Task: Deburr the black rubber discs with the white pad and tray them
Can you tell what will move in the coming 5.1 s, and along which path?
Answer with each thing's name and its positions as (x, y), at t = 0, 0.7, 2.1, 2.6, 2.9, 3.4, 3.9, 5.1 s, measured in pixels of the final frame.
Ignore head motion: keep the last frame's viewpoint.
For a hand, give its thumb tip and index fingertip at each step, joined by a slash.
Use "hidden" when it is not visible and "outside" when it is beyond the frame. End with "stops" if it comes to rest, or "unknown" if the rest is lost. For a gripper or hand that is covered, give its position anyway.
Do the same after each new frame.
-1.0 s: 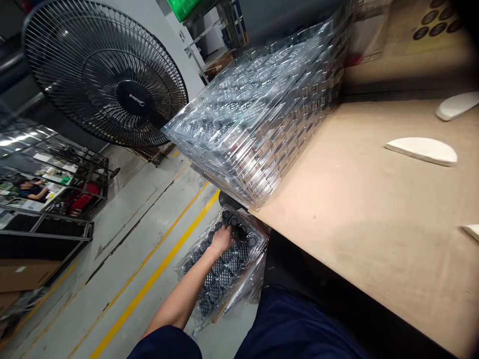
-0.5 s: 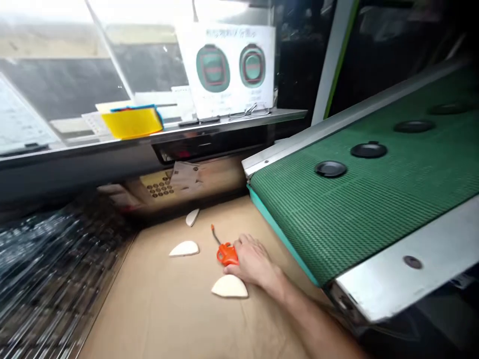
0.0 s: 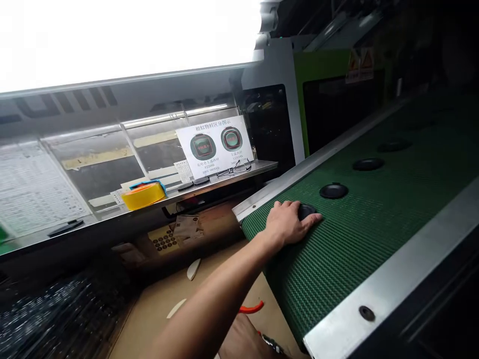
black rubber disc: (306, 211) (208, 303) (205, 335) (205, 333) (206, 333) (208, 336) (210, 339) (213, 344)
white half-moon pad: (234, 339) (233, 313) (240, 319) (236, 323) (238, 323) (239, 319) stops
left hand: (322, 217)/(301, 204) (213, 314)/(200, 291) (203, 350)/(194, 320) (202, 350)/(190, 317) (202, 351)/(191, 317) (204, 351)/(195, 318) (202, 347)/(202, 324) (205, 350)/(204, 324)
right hand: (210, 355)/(211, 351) (225, 315)/(228, 306) (210, 339)/(217, 325) (200, 347)/(212, 332) (204, 344)/(213, 332) (210, 335)/(214, 326) (204, 335)/(213, 320) (205, 348)/(215, 330)

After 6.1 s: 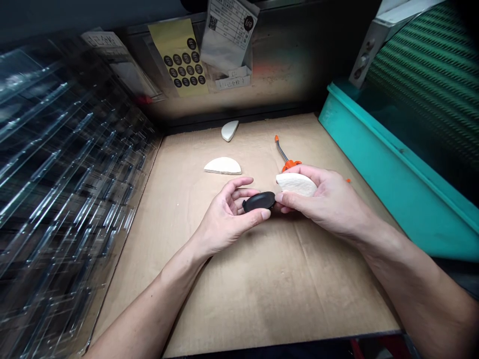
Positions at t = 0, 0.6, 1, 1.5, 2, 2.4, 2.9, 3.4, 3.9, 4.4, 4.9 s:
black rubber disc: (259, 201) (257, 197) (255, 195) (251, 190) (241, 201) (247, 208) (248, 210) (245, 204) (250, 207) stops
white half-moon pad: (296, 184) (296, 182) (303, 171) (288, 187) (274, 203) (263, 216) (264, 214) (262, 221) (268, 212) (272, 204) (276, 219)
left hand: (271, 211)/(253, 182) (271, 210)/(248, 176) (269, 208)/(246, 176) (251, 192)/(240, 171) (227, 177)/(258, 181) (232, 180)/(265, 199) (227, 183)/(264, 201) (217, 179)/(257, 191) (233, 179)/(263, 193) (240, 177)/(263, 195) (238, 177)/(263, 195)
right hand: (277, 201)/(277, 189) (268, 193)/(275, 185) (280, 180)/(284, 173) (265, 190)/(271, 184) (268, 205)/(268, 193) (258, 218)/(253, 209) (261, 213)/(253, 208) (260, 222)/(248, 220) (265, 211)/(257, 213) (269, 205)/(263, 201) (271, 219)/(268, 225)

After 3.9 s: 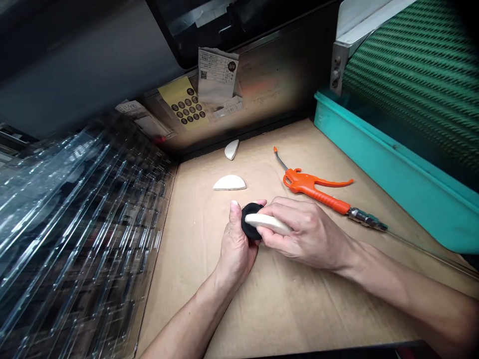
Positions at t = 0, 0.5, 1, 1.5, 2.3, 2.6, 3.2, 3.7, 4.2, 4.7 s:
black rubber disc: (252, 220) (254, 219) (254, 220) (258, 221) (248, 219) (251, 219) (247, 212) (253, 220) (255, 230) (254, 229)
white half-moon pad: (268, 223) (273, 214) (277, 229) (273, 212) (274, 225) (277, 214) (282, 209) (279, 206) (267, 222) (270, 226)
left hand: (233, 198)/(264, 205) (239, 195)/(264, 208) (238, 196)/(264, 207) (243, 200)/(262, 218) (232, 201)/(256, 204) (234, 203)/(262, 206) (226, 199)/(255, 203) (230, 201)/(268, 212) (238, 200)/(269, 213) (244, 203)/(264, 215)
right hand: (266, 223)/(259, 225) (270, 217)/(265, 213) (273, 230)/(271, 235) (269, 215)/(260, 210) (269, 229)/(273, 234) (272, 217)/(271, 218) (273, 215)/(273, 219) (274, 209)/(269, 194) (264, 226)/(254, 214) (266, 230)/(251, 221)

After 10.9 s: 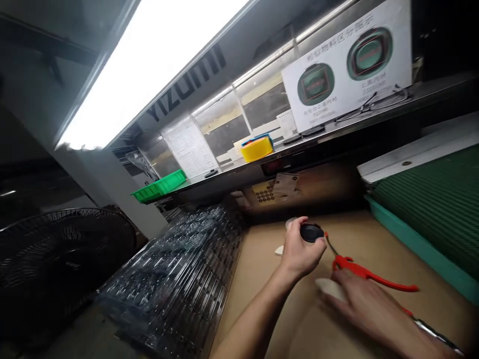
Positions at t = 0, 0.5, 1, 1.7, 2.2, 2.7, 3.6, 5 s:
black rubber disc: (311, 232) (309, 277) (306, 270) (307, 282) (309, 281) (312, 285) (314, 286) (316, 289)
white half-moon pad: (331, 289) (315, 261) (312, 274) (316, 278) (312, 288) (316, 278) (319, 283) (327, 293)
left hand: (322, 241)/(309, 219) (320, 290)/(307, 256) (309, 266)/(309, 259) (298, 258)/(321, 289) (296, 254)/(313, 287) (302, 257)/(324, 290) (309, 262)/(323, 292) (311, 262)/(325, 291)
right hand: (327, 291)/(334, 291) (321, 263)/(331, 263) (315, 280)/(321, 271) (321, 281)/(317, 269) (315, 295)/(308, 286) (323, 279)/(317, 270) (324, 287)/(318, 279) (330, 300)/(322, 295)

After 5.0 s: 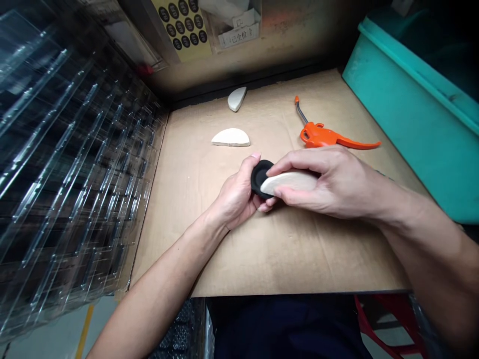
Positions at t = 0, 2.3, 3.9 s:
black rubber disc: (263, 178) (216, 157) (249, 171)
white half-moon pad: (289, 183) (285, 182) (276, 175)
left hand: (259, 144)/(272, 178) (196, 148)/(222, 147) (235, 144)/(261, 159)
right hand: (279, 187)/(270, 184) (275, 183)/(285, 170) (275, 185)/(265, 175)

